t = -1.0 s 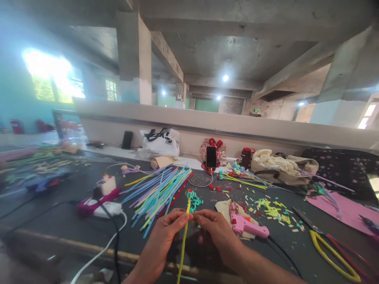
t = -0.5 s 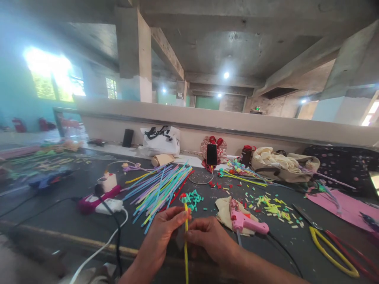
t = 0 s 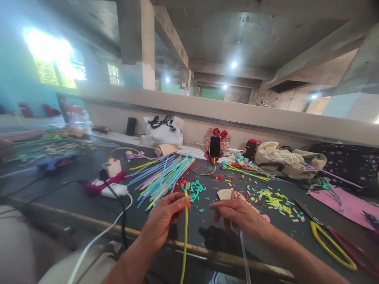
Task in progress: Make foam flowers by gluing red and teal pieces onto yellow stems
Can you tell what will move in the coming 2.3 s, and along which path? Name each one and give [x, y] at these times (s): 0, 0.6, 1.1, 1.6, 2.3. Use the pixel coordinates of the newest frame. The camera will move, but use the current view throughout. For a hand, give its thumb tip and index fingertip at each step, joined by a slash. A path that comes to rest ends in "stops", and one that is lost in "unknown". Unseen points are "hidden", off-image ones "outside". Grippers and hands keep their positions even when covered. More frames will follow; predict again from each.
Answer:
yellow pipe-cleaner flower stem: [186, 233] [193, 234] [195, 233] [228, 238] [231, 227]
pink hot glue gun: [243, 204] [243, 204] [246, 209] [249, 207] [290, 188]
left hand: [189, 200]/[188, 205] [198, 204]/[197, 210] [198, 205]/[197, 210] [233, 202]/[231, 205] [239, 202]/[234, 208]
right hand: [219, 210]/[210, 214] [259, 223]/[252, 230] [249, 217]/[245, 206] [250, 215]/[245, 208] [285, 186]/[269, 187]

